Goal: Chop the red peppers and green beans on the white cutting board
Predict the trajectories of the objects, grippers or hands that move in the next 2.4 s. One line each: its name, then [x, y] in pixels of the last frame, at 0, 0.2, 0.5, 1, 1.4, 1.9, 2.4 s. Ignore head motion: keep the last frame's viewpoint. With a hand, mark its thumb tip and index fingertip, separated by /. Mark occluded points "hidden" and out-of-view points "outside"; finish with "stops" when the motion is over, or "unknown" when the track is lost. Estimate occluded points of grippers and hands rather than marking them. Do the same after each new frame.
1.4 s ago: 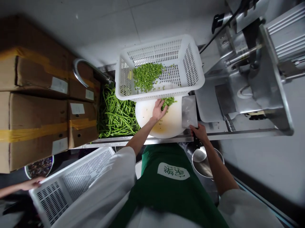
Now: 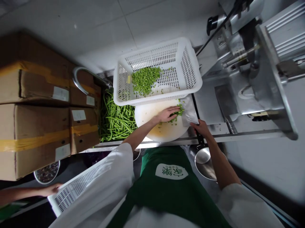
steel cleaver with black handle: [191, 113] [186, 116] [176, 121] [173, 124] [163, 106] [200, 136] [186, 126]
handful of chopped green beans: [178, 111] [172, 114] [172, 115] [171, 116] [147, 78] hidden hidden
left hand: [176, 115]/[181, 110] [166, 116]/[164, 108] [178, 120]/[172, 110] [178, 125]/[173, 112] [152, 73]/[147, 68] [169, 112]/[167, 105] [166, 115]/[164, 108]
right hand: [190, 123]/[194, 126] [186, 127]/[190, 129] [176, 133]/[179, 135] [168, 140]/[173, 144] [162, 124]/[170, 125] [199, 150]/[203, 155] [186, 139]/[190, 142]

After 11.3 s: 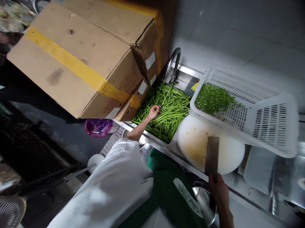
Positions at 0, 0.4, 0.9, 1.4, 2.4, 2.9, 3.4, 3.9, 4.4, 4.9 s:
steel cleaver with black handle: [212, 157] [212, 158] [212, 158] [211, 157] [212, 154] [232, 163] [240, 167] [241, 166] [246, 172] [249, 171]
bunch of long green beans: hidden hidden hidden hidden [166, 115] [197, 147] [206, 141] [207, 144] [206, 147] [206, 144]
left hand: [160, 109]/[159, 109] [159, 117]/[159, 116] [168, 120]/[166, 106] unknown
right hand: [210, 175]/[212, 179] [210, 175]/[211, 179] [210, 176]/[211, 179] [210, 176]/[211, 179] [215, 173]/[215, 175] [229, 183]/[229, 184] [235, 185]/[234, 185] [236, 184]/[234, 183] [241, 189]/[237, 188] [242, 188]/[239, 187]

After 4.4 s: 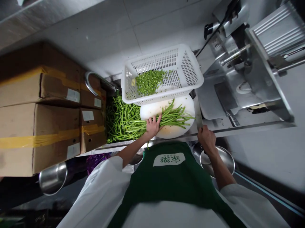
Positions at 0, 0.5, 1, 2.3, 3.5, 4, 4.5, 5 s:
steel cleaver with black handle: [198, 114] [198, 112] [193, 113] [188, 114] stops
bunch of long green beans: [165, 119] [164, 117] [167, 116] [156, 121] [156, 118] [156, 119] stops
left hand: [163, 126]/[161, 113] [158, 114]/[157, 110] [168, 118]/[164, 108] unknown
right hand: [201, 129]/[202, 129] [200, 127]/[202, 128] [197, 128]/[198, 127] [194, 129]/[196, 130] stops

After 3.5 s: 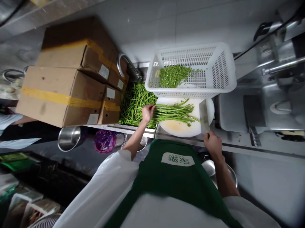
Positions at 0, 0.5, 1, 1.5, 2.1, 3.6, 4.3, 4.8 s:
left hand: [155, 106]/[156, 106] [154, 106]/[154, 107] [157, 112]/[158, 113] [167, 105]/[167, 104] [176, 106]/[174, 107] [104, 136]/[106, 134] [171, 105]/[175, 103] [166, 111]/[167, 110]

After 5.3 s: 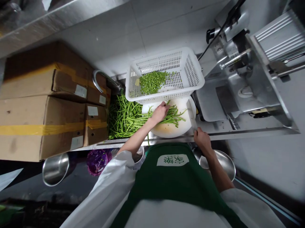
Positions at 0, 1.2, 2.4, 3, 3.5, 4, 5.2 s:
left hand: [169, 110]/[169, 106] [177, 118]/[178, 117] [183, 116]/[184, 113] [184, 110]/[185, 111] [180, 101]/[180, 103] [179, 102]/[178, 103] [174, 109]/[175, 110]

